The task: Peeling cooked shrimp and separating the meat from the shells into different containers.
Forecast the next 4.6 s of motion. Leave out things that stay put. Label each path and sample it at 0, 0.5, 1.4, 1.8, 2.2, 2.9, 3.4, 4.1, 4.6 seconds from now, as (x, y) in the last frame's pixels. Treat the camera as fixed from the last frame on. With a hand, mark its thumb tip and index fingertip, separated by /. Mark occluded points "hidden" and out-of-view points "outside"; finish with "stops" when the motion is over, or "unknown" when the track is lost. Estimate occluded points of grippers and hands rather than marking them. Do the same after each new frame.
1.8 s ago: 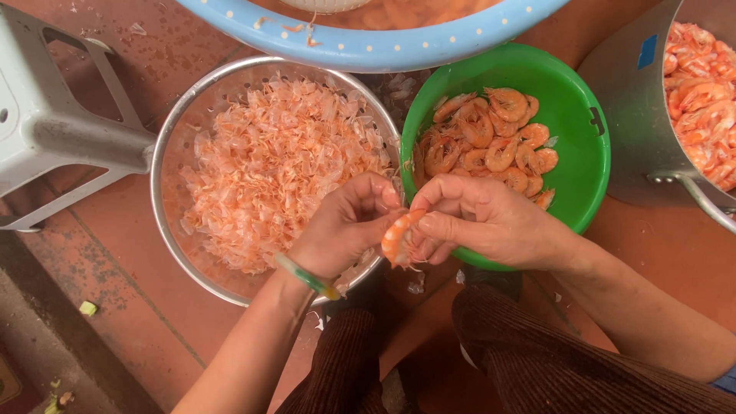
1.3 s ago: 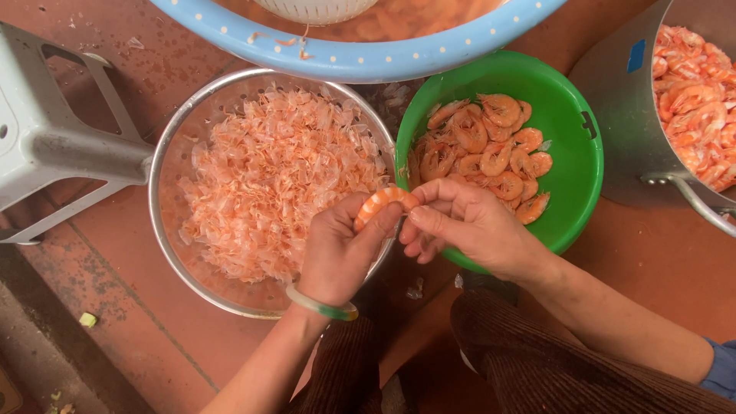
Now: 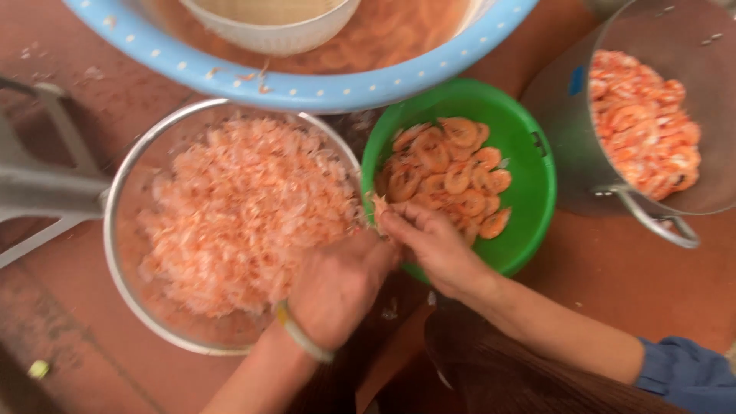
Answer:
cooked orange shrimp: (382, 216) (384, 239) (703, 95) hidden hidden hidden hidden hidden hidden
cooked orange shrimp: hidden hidden hidden hidden (416, 185) (393, 221) (386, 235) (380, 232) (372, 235)
left hand: (390, 261)/(386, 263) (378, 241)/(375, 234) (251, 223)/(235, 229) (285, 221)/(281, 218) (347, 221)/(354, 198) (361, 226)/(362, 230) (270, 228)/(272, 191) (307, 237)/(285, 179) (349, 230)/(360, 222)
right hand: (384, 219)/(382, 228) (388, 233)/(381, 224) (707, 104)/outside (430, 182)/(426, 155) (420, 202)/(412, 151) (389, 235)/(379, 211) (391, 248)/(385, 223) (379, 249)/(368, 211) (377, 248)/(361, 215)

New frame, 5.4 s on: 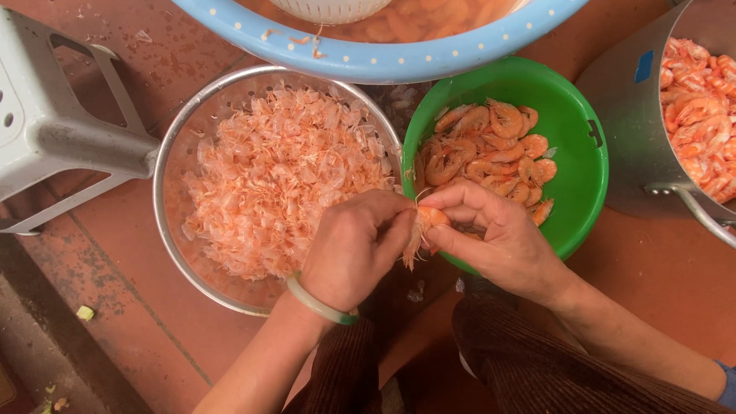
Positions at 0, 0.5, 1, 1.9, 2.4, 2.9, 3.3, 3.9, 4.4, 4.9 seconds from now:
cooked orange shrimp: (425, 222) (414, 244) (409, 231) (416, 238) (416, 244) (400, 239) (384, 208) (391, 190) (395, 217) (412, 224)
left hand: (412, 214)/(420, 209) (409, 222)/(412, 215) (323, 198)/(332, 195) (410, 229)/(407, 220) (409, 224)/(411, 215) (409, 222)/(397, 207) (401, 207)/(404, 196) (371, 228)/(375, 235) (405, 222)/(401, 220) (410, 227)/(411, 239)
right hand: (431, 233)/(420, 202) (425, 251)/(412, 225) (425, 239)/(404, 196) (428, 240)/(399, 204) (436, 239)/(408, 215) (418, 228)/(405, 226) (415, 218)/(406, 212) (417, 205)/(408, 207) (413, 212)/(404, 195) (412, 210)/(403, 200)

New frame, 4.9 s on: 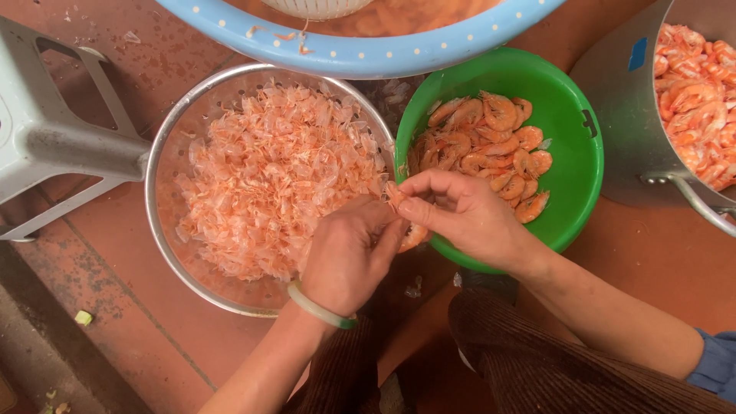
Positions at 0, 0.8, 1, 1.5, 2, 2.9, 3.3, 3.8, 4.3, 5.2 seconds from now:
cooked orange shrimp: (406, 220) (731, 119) hidden hidden hidden hidden hidden hidden hidden hidden
cooked orange shrimp: hidden hidden hidden (453, 197) (409, 218) (407, 228) (401, 226) (399, 247) (404, 250) (411, 255)
left hand: (404, 223)/(405, 235) (249, 180)/(247, 138) (295, 157)/(290, 177) (405, 219)/(403, 202) (376, 215)/(380, 200) (401, 225)/(402, 221) (384, 224)/(385, 222) (358, 222)/(361, 223) (402, 238)/(399, 236) (403, 237)/(398, 232)
right hand: (406, 206)/(397, 195) outside (517, 170)/(493, 159) (464, 196)/(462, 178) (414, 225)/(397, 203) (415, 229)/(399, 203) (417, 225)/(402, 207) (402, 245)/(386, 233) (417, 251)/(400, 235) (419, 248)/(407, 250)

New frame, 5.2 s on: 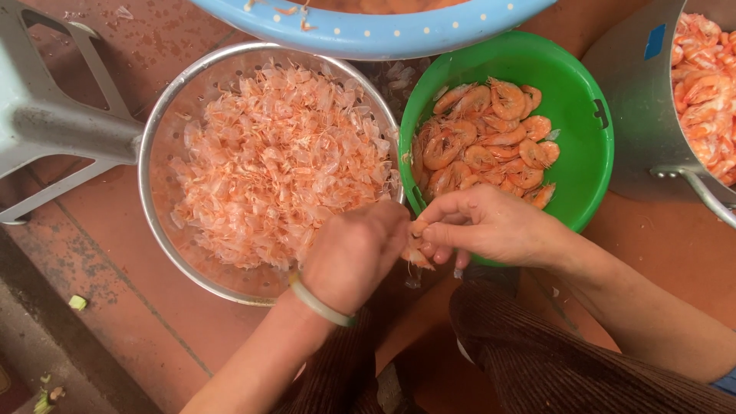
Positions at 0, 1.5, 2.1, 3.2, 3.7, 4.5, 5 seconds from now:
cooked orange shrimp: (415, 245) (395, 220) (402, 220) hidden hidden hidden hidden
left hand: (407, 226)/(402, 222) (404, 230)/(402, 236) (408, 224)/(397, 239) (288, 181)/(297, 148) (381, 192)/(386, 184) (401, 210)/(404, 203) (338, 184)/(339, 183)
right hand: (424, 238)/(411, 240) (407, 226)/(396, 209) (419, 215)/(409, 206) unknown

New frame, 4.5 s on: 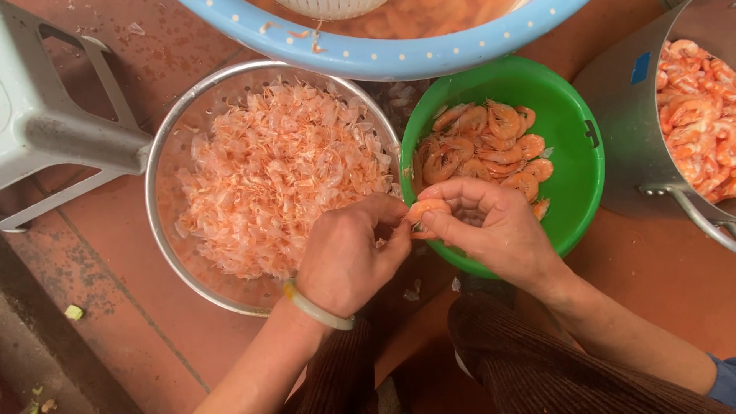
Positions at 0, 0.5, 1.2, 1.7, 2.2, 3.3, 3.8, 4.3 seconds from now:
cooked orange shrimp: (427, 213) (429, 220) (425, 211) (422, 220) (419, 246) (413, 262) (425, 259) (404, 241)
left hand: (403, 225)/(406, 219) (344, 199)/(344, 198) (385, 203)/(370, 212) (411, 217)/(411, 212) (415, 224)/(413, 217) (371, 211)/(377, 207) (410, 243)/(406, 247) (407, 228)/(408, 217)
right hand: (424, 220)/(419, 198) (436, 228)/(426, 201) (430, 219)/(422, 199) (422, 234)/(409, 199) (428, 247)/(410, 184) (423, 252)/(409, 238) (427, 245)/(401, 208) (417, 235)/(406, 235)

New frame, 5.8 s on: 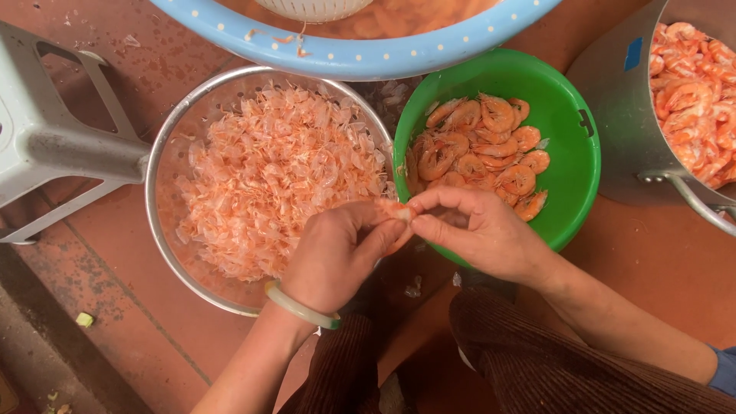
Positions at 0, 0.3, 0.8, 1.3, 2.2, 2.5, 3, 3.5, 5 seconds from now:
cooked orange shrimp: (399, 219) (415, 206) (702, 131) hidden hidden hidden hidden hidden hidden
cooked orange shrimp: hidden hidden hidden hidden (485, 213) (454, 202) (416, 207) (422, 207) (406, 212)
left hand: (404, 220)/(399, 238) (420, 222)/(414, 230) (294, 196)/(289, 168) (377, 226)/(381, 214) (408, 242)/(413, 236) (427, 244)/(421, 196) (425, 220)/(427, 213) (404, 221)/(410, 213) (390, 202)/(398, 195)
right hand: (417, 223)/(404, 212) (419, 195)/(410, 188) (644, 121)/(662, 101) (469, 230)/(466, 215) (489, 193)/(484, 182) (464, 187)/(457, 172) (460, 169)/(462, 140) (421, 215)/(408, 195) (416, 223)/(397, 188)

